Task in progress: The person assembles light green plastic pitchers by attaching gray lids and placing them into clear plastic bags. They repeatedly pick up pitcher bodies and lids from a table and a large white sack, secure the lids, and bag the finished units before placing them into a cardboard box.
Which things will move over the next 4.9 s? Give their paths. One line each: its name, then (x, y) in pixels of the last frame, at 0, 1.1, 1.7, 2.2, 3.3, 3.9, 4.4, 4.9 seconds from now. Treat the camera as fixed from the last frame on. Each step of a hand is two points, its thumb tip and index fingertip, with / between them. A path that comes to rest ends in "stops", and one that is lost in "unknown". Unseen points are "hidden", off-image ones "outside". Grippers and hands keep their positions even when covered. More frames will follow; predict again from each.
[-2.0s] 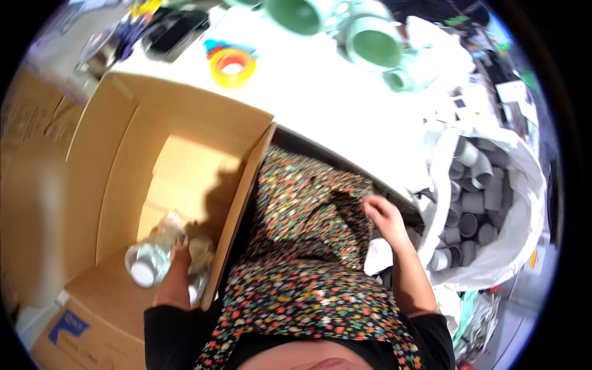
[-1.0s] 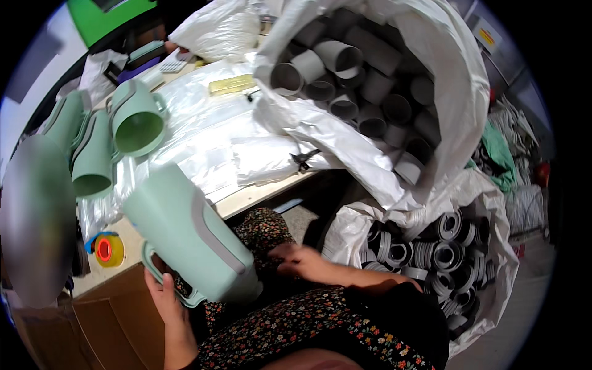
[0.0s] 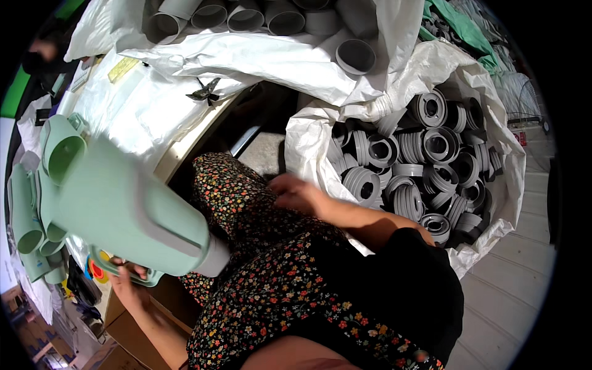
light green pitcher: (134, 213) (212, 207) (196, 193) (207, 198) (195, 215) (173, 215) (174, 205) (192, 211)
small gray cup lid: (213, 256) hidden hidden hidden (185, 314) (188, 315) (184, 299) (181, 286)
round gray threaded lid: hidden (225, 136) (268, 152) (193, 102) (163, 165) (116, 163) (117, 168) (145, 188)
left hand: (123, 265)/(123, 257) (196, 271)/(183, 258) (175, 263)/(160, 242) (191, 263)/(168, 236) (205, 270)/(191, 251) (157, 257)/(153, 248) (213, 264)/(204, 246) (128, 247)/(134, 205)
right hand: (278, 205)/(272, 186) (295, 106)/(288, 69) (276, 173)/(261, 146) (227, 121)/(208, 82) (195, 180)/(167, 152) (153, 138)/(138, 134) (129, 185)/(130, 159) (135, 160)/(176, 168)

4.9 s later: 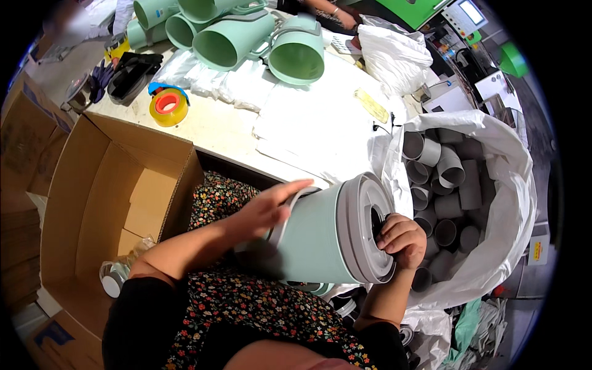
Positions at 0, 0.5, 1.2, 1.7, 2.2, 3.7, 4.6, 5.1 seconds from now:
light green pitcher: (310, 236) (303, 228) (307, 241) (289, 182) (136, 191) (128, 277) hidden hidden
light green pitcher: (297, 51) (297, 51) (297, 51) (297, 51) (297, 51) (309, 47) (305, 230) (290, 188)
small gray cup lid: (245, 252) hidden hidden hidden (104, 291) (123, 300) hidden hidden
round gray threaded lid: (370, 228) (364, 206) (375, 231) (327, 124) (156, 108) hidden hidden hidden
clear plastic bag: (310, 129) (305, 123) (391, 199) (296, 174) (119, 206) (128, 274) hidden hidden
stack of gray cup lids: (450, 167) (450, 167) (450, 167) (450, 167) (450, 167) (450, 167) (454, 173) (423, 223)
left hand: (285, 195)/(303, 180) (278, 192)/(296, 181) (313, 189)/(309, 187) (248, 243)/(251, 217) (87, 213)/(83, 191) (134, 202)/(138, 194) (279, 204)/(280, 201) (264, 211)/(271, 173)
right hand: (416, 249)/(390, 251) (307, 131)/(305, 135) (392, 269)/(383, 268) (262, 280)/(259, 276) (265, 212)/(263, 207) (328, 75)/(330, 68) (434, 179)/(442, 173) (353, 276)/(386, 252)

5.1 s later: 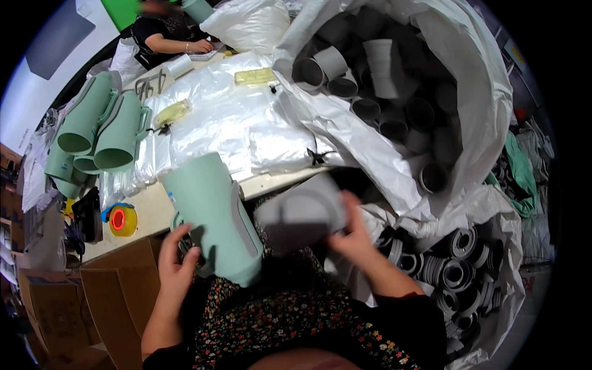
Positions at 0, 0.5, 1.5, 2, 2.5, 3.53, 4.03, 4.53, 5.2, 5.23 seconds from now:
light green pitcher: (215, 217) (215, 217) (202, 214) (224, 199) (214, 206) (292, 235) (297, 241) (291, 239) (255, 241) (252, 241)
small gray cup lid: (301, 215) (317, 234) (300, 249) (273, 287) (255, 286) hidden hidden hidden (215, 297) (214, 298)
round gray threaded lid: hidden hidden hidden hidden hidden (426, 249) (351, 182) (319, 197) (273, 191) (268, 196)
left hand: (201, 250)/(188, 224) (254, 309)/(258, 269) (159, 234)/(168, 228) (192, 233)/(187, 215) (179, 236)/(177, 227) (240, 273)/(239, 247) (251, 283)/(251, 249) (260, 281)/(256, 254) (196, 226)/(191, 213) (195, 224)/(198, 212)
right hand: (322, 238)/(340, 193) (329, 264)/(325, 251) (305, 273)/(316, 227) (345, 254)/(342, 244) (427, 216)/(436, 216) (407, 249)/(416, 239) (362, 216)/(370, 182) (338, 220)/(335, 187) (340, 198)/(317, 184) (340, 203)/(316, 191)

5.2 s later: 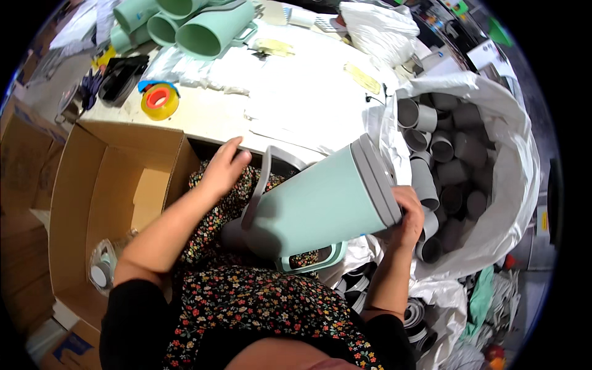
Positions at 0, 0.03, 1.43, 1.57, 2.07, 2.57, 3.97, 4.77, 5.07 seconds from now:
light green pitcher: (310, 205) (307, 204) (310, 228) (310, 228) (310, 228) (290, 160) (131, 280) hidden hidden
light green pitcher: hidden hidden (315, 43) (315, 43) (315, 43) (315, 43) (280, 35) (405, 234) (307, 162)
round gray threaded lid: (377, 180) (373, 181) (381, 224) (381, 224) (381, 224) (319, 95) hidden hidden hidden
clear plastic bag: (301, 106) (301, 106) (314, 100) (312, 97) (374, 182) (293, 150) (130, 277) hidden hidden
left hand: (246, 154)/(245, 140) (246, 152)/(251, 143) (337, 153)/(334, 151) (330, 143)/(327, 142) (315, 167)/(323, 166) (263, 219)/(261, 192) (181, 244)/(179, 241) (295, 197)/(302, 171) (246, 130)/(244, 136)
right hand: (410, 218)/(390, 196) (410, 221)/(389, 201) (347, 152)/(341, 150) (347, 150)/(340, 146) (388, 246)/(386, 226) (267, 255)/(262, 256) (278, 86)/(303, 80) (378, 195)/(384, 179) (425, 199)/(429, 185)

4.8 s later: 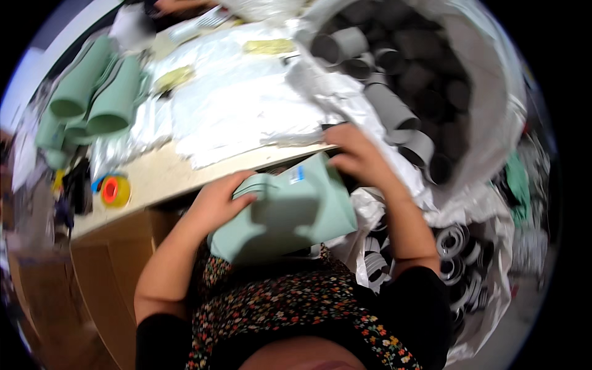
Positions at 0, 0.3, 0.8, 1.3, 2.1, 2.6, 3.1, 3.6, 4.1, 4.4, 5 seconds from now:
light green pitcher: (282, 211) (230, 172) (219, 211) (209, 177) (312, 211) (270, 233) (259, 230) (277, 219) (270, 209) (256, 209) (266, 226)
small gray cup lid: hidden (402, 125) (394, 118) (268, 259) hidden hidden hidden hidden (233, 280) hidden hidden
round gray threaded lid: hidden hidden hidden hidden (399, 215) (361, 178) (338, 158) (346, 160) (304, 133) (293, 133) (333, 183)
left hand: (254, 203)/(252, 176) (194, 167)/(199, 171) (180, 213)/(193, 206) (167, 219)/(165, 203) (240, 256)/(235, 224) (247, 243)/(246, 213) (247, 249)/(247, 230) (248, 239)/(244, 217) (230, 217)/(230, 201) (273, 288)/(275, 244) (218, 210)/(253, 183)
right hand: (345, 156)/(341, 137) (419, 128)/(415, 111) (415, 135)/(409, 110) (306, 236)/(293, 244) (412, 239)/(416, 213) (365, 251)/(365, 193) (365, 223)/(342, 163) (342, 99)/(311, 77) (340, 147)/(318, 124) (332, 133)/(305, 138) (327, 111)/(314, 124)

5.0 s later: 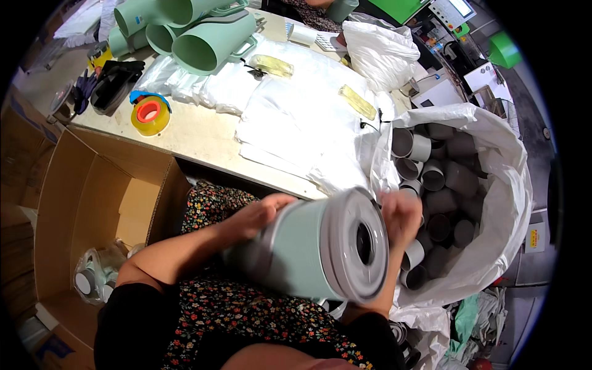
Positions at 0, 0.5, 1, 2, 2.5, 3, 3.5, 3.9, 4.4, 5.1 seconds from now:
light green pitcher: (296, 248) (290, 243) (281, 257) (262, 182) (107, 226) (149, 250) hidden hidden hidden hidden
light green pitcher: (213, 43) (213, 43) (213, 43) (213, 43) (213, 43) (213, 43) (213, 43) (231, 60) (233, 214) (222, 186)
round gray threaded lid: (356, 244) (352, 240) (346, 260) (288, 117) (138, 151) hidden hidden hidden hidden hidden
clear plastic bag: (301, 129) (300, 128) (319, 150) (260, 182) (119, 242) (153, 244) hidden hidden hidden hidden
small gray cup lid: (413, 254) (413, 254) (413, 254) (413, 254) (413, 254) (413, 254) (413, 254) (413, 254) (413, 254) (308, 275)
left hand: (279, 214)/(300, 206) (267, 212)/(289, 202) (316, 184)/(311, 175) (267, 245)/(274, 220) (74, 220)/(74, 211) (175, 230)/(175, 229) (181, 77)/(173, 70) (181, 73)/(180, 66) (221, 155)/(223, 119) (159, 201)/(173, 193)
right hand: (399, 203)/(381, 202) (314, 146)/(308, 151) (329, 185)/(326, 189) (246, 273)/(238, 271) (268, 223)/(265, 215) (270, 241)/(266, 236) (271, 248)/(266, 241) (272, 243)/(270, 236) (384, 247)/(397, 239) (314, 281)/(329, 261)

